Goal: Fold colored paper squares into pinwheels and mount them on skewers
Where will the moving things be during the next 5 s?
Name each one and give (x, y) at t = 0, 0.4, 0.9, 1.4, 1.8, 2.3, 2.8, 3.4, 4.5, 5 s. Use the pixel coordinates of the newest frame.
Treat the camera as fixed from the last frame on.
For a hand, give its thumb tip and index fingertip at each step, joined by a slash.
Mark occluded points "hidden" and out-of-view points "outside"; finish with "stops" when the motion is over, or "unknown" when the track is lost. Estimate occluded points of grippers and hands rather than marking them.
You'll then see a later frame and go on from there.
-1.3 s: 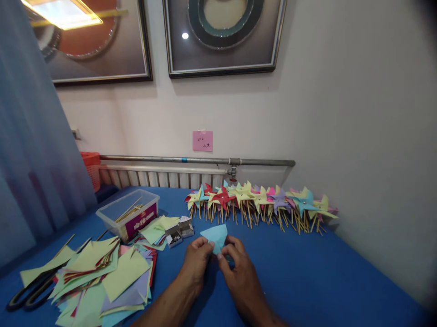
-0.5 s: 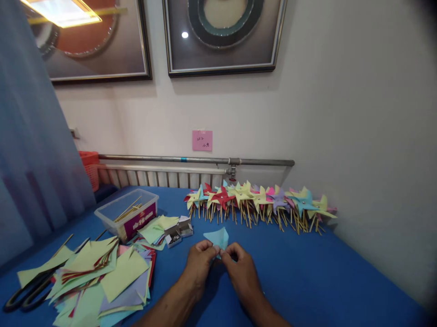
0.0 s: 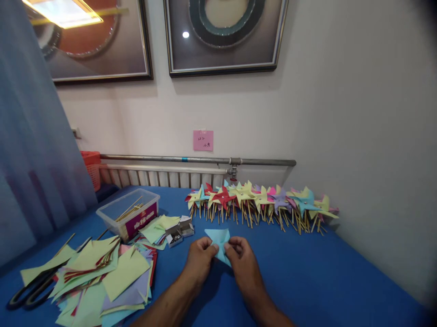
light blue paper pinwheel: (220, 244) (223, 250) (222, 250) (222, 257) (223, 265) (221, 266) (224, 270) (223, 266) (224, 270) (224, 281)
left hand: (222, 244)/(213, 251) (224, 249)/(216, 257) (221, 251)/(215, 256) (221, 257)/(216, 261) (222, 258)/(218, 260) (219, 260)/(219, 260) (224, 264)/(220, 264) (221, 263)/(220, 263) (221, 270)/(215, 268) (220, 278)/(216, 276)
right hand: (225, 242)/(228, 242) (231, 238)/(232, 244) (232, 239)/(228, 235) (228, 248)/(231, 254) (226, 250)/(225, 258) (228, 256)/(225, 257) (225, 256)/(225, 261) (226, 257)/(223, 256) (240, 269)/(225, 263) (234, 278)/(224, 283)

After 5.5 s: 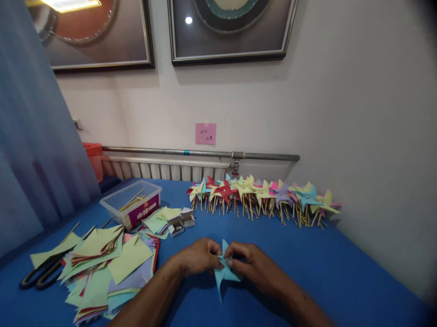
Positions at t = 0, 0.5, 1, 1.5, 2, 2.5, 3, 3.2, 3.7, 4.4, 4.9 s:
light blue paper pinwheel: (224, 269) (225, 265) (226, 262) (226, 264) (225, 257) (222, 240) (226, 241) (226, 243) stops
left hand: (225, 268)/(219, 263) (230, 263)/(222, 260) (229, 253)/(223, 257) (229, 257)/(223, 258) (227, 255)/(221, 255) (222, 234)/(216, 240) (219, 237)/(217, 241) (217, 235)/(217, 241) (216, 237)/(214, 245) (217, 240)/(213, 247) (223, 239)/(214, 242)
right hand: (230, 263)/(226, 266) (227, 264)/(225, 259) (231, 261)/(227, 258) (231, 264)/(226, 260) (228, 259)/(219, 228) (223, 237)/(222, 240) unknown

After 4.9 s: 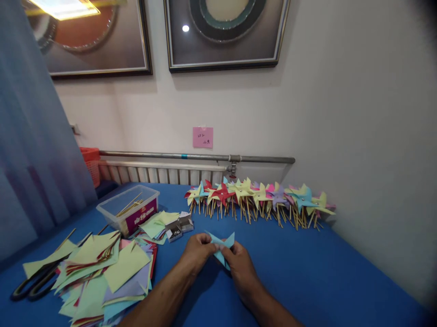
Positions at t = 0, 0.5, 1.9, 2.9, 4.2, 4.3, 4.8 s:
left hand: (220, 243)/(212, 246) (218, 242)/(211, 247) (225, 247)/(217, 245) (174, 227)/(173, 228) (171, 233)/(171, 237) stops

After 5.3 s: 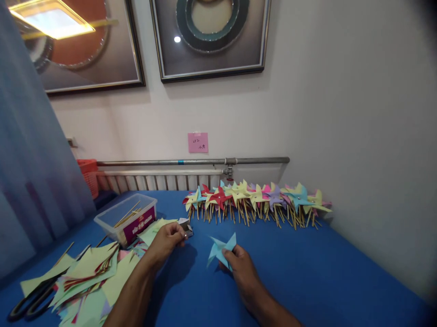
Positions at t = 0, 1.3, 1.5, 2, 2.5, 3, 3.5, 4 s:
small metal pin: (186, 237) (209, 252) (211, 248) hidden hidden hidden hidden hidden
left hand: (186, 232)/(183, 236) (212, 247)/(208, 243) (211, 248)/(211, 248) (214, 258)/(224, 261) (217, 255)/(217, 262) (217, 253)/(218, 262) (217, 251)/(220, 254) (216, 251)/(217, 256)
right hand: (221, 247)/(220, 250) (223, 245)/(223, 247) (223, 244)/(223, 243) (224, 243)/(225, 243) (222, 245)/(224, 246) (223, 245)/(226, 246) (222, 243)/(221, 241) (218, 247)/(216, 243)

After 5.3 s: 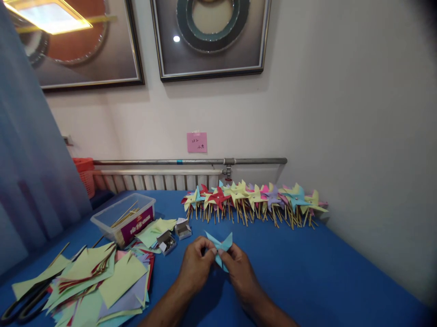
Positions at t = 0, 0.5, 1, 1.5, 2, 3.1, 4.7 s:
left hand: (215, 248)/(214, 255) (215, 248)/(213, 254) (213, 248)/(213, 255) (213, 249)/(213, 256) (213, 249)/(214, 255) (219, 248)/(212, 253) (142, 196)/(132, 207)

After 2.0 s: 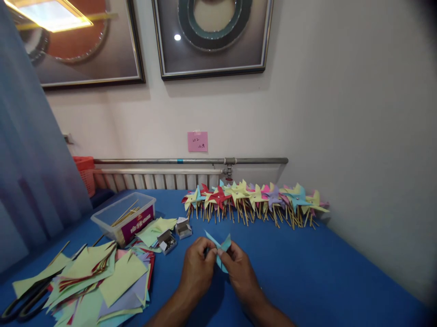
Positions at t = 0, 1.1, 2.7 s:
left hand: (214, 248)/(215, 255) (219, 248)/(213, 253) (142, 196)/(133, 206)

